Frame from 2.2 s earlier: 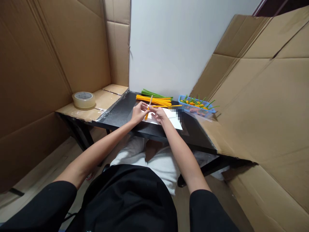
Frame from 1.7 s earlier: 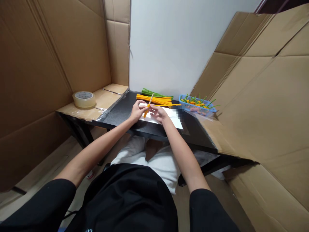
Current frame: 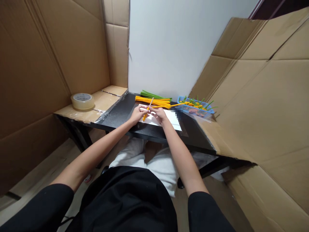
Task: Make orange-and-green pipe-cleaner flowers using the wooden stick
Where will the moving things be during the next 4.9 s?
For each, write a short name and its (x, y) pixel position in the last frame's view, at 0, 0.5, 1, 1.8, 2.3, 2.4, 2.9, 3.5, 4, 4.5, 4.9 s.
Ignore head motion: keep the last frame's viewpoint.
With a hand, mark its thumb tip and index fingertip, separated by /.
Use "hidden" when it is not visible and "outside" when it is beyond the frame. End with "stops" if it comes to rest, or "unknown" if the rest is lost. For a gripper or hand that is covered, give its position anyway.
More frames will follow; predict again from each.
orange pipe cleaner: (161, 108) (161, 107) (156, 106) (154, 105) (146, 100) (151, 102) (142, 100) (153, 101) (158, 98) (152, 100) (151, 104)
left hand: (151, 110)/(147, 109) (149, 111)/(145, 107) (150, 111)/(148, 106) (151, 112)/(147, 110) (151, 112)/(148, 112) (150, 110)/(147, 111) (149, 111)/(147, 111) (149, 112)/(147, 111) (147, 113)/(150, 111) (146, 114)/(149, 112) (144, 116)/(150, 113)
right hand: (148, 107)/(148, 107) (148, 105)/(149, 108) (149, 106)/(151, 107) (150, 105)/(150, 107) (151, 106)/(151, 108) (153, 102)/(150, 108) (150, 104)/(148, 109) (149, 104)/(149, 110) (152, 103)/(150, 109) (151, 105)/(154, 105) (154, 104)/(156, 110)

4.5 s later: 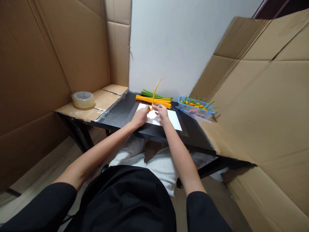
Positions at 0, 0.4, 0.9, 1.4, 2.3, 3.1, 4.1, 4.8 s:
thin wooden stick: (153, 109) (153, 110) (153, 111) (149, 104) (154, 117) (143, 103) (151, 108) (154, 113)
orange pipe cleaner: (153, 99) (152, 104) (156, 102) (154, 105) (158, 108) (148, 104) (157, 109) (154, 107)
left hand: (146, 113)/(150, 111) (144, 115)/(151, 113) (144, 115)/(149, 114) (146, 108)/(146, 108) (150, 117)/(150, 117) (144, 103)/(142, 108) (148, 109)/(148, 110) (150, 113)/(151, 115)
right hand: (152, 104)/(154, 105) (155, 103)/(156, 109) (151, 107)/(153, 110) (150, 104)/(151, 106) (153, 110)/(156, 108) (152, 104)/(153, 106) (156, 109)/(156, 111) (149, 101)/(152, 102)

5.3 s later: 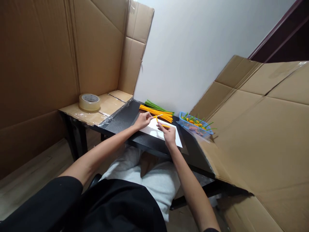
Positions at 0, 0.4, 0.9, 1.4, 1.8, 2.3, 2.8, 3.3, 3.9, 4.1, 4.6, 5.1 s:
thin wooden stick: (155, 117) (157, 127) (157, 122) (157, 128) (158, 127) (157, 121) (159, 134) (160, 126) (160, 132) (159, 133) (160, 126) (160, 130)
orange pipe cleaner: (157, 121) (161, 127) (160, 124) (159, 128) (161, 128) (160, 121) (162, 135) (162, 127) (161, 132) (160, 134) (161, 126) (162, 131)
left hand: (154, 117)/(151, 119) (157, 126)/(152, 127) (154, 122)/(153, 123) (159, 128)/(154, 128) (156, 128)/(154, 128) (156, 121)/(153, 122) (157, 133)/(155, 134) (157, 126)/(156, 128) (159, 132)/(154, 131) (157, 132)/(154, 134) (157, 126)/(155, 127) (160, 132)/(154, 131)
right hand: (159, 123)/(158, 123) (162, 123)/(164, 124) (161, 126)/(160, 127) (165, 128)/(167, 129) (166, 122)/(166, 127) (162, 129)/(161, 129) (168, 131)/(168, 132) (165, 129)/(164, 130) (166, 133)/(166, 133) (166, 133)/(166, 133) (166, 128)/(166, 128) (166, 134)/(166, 134)

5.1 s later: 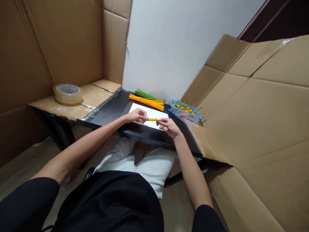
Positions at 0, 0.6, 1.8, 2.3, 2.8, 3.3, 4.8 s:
left hand: (150, 121)/(145, 120) (148, 124)/(144, 125) (145, 119)/(145, 120) (139, 114)/(139, 113) (140, 115)/(141, 116) (140, 117)/(141, 119) (141, 112)/(139, 115)
right hand: (156, 122)/(157, 122) (157, 129)/(157, 125) (152, 123)/(152, 122) (159, 121)/(157, 118) (158, 123)/(155, 121) (158, 123)/(156, 122) (160, 120)/(161, 123)

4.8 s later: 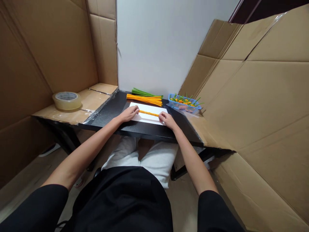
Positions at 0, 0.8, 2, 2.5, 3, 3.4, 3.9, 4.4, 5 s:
thin wooden stick: (150, 114) (149, 115) (148, 117) (147, 118) (143, 118) (142, 117) (142, 115) (143, 116) (146, 108)
orange pipe cleaner: (149, 113) (148, 115) (147, 116) (146, 117) (142, 117) (142, 116) (142, 115) (142, 116) (145, 110)
left hand: (139, 110)/(138, 113) (142, 112)/(139, 114) (141, 115)/(138, 116) (142, 118)/(139, 119) (138, 118)/(139, 119) (138, 117)/(138, 118) (138, 116)/(138, 118) (140, 116)/(138, 118) (141, 109)/(139, 111)
right hand: (158, 115)/(160, 118) (156, 119)/(157, 117) (154, 118)/(155, 116) (150, 119)/(151, 118) (144, 118)/(145, 117) (143, 118)/(143, 116) (142, 116)/(142, 115) (143, 116)/(141, 116) (148, 111)/(146, 109)

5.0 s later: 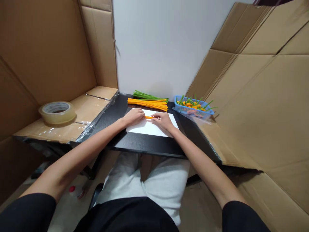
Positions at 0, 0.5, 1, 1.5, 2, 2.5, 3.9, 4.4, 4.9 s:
thin wooden stick: (151, 118) (152, 104) (153, 110) (167, 106) (163, 98) stops
orange pipe cleaner: (148, 117) (146, 110) (142, 121) (143, 113) (141, 113) (141, 113) (144, 111) (146, 110) (148, 109)
green pipe cleaner: hidden (148, 100) (148, 100) (148, 100) (149, 99) (137, 89) (180, 102) stops
left hand: (144, 117)/(142, 118) (146, 115)/(147, 106) (147, 119)/(145, 120) (151, 110)/(150, 110) (149, 97)/(148, 99) (138, 85)/(137, 88) (149, 110)/(149, 110) stops
right hand: (152, 120)/(150, 116) (154, 111)/(152, 114) (155, 117)/(156, 124) (174, 115)/(175, 118) (164, 105)/(162, 104) (158, 100)/(156, 98) (155, 105)/(156, 108) (155, 106)/(155, 108) (158, 104)/(158, 106)

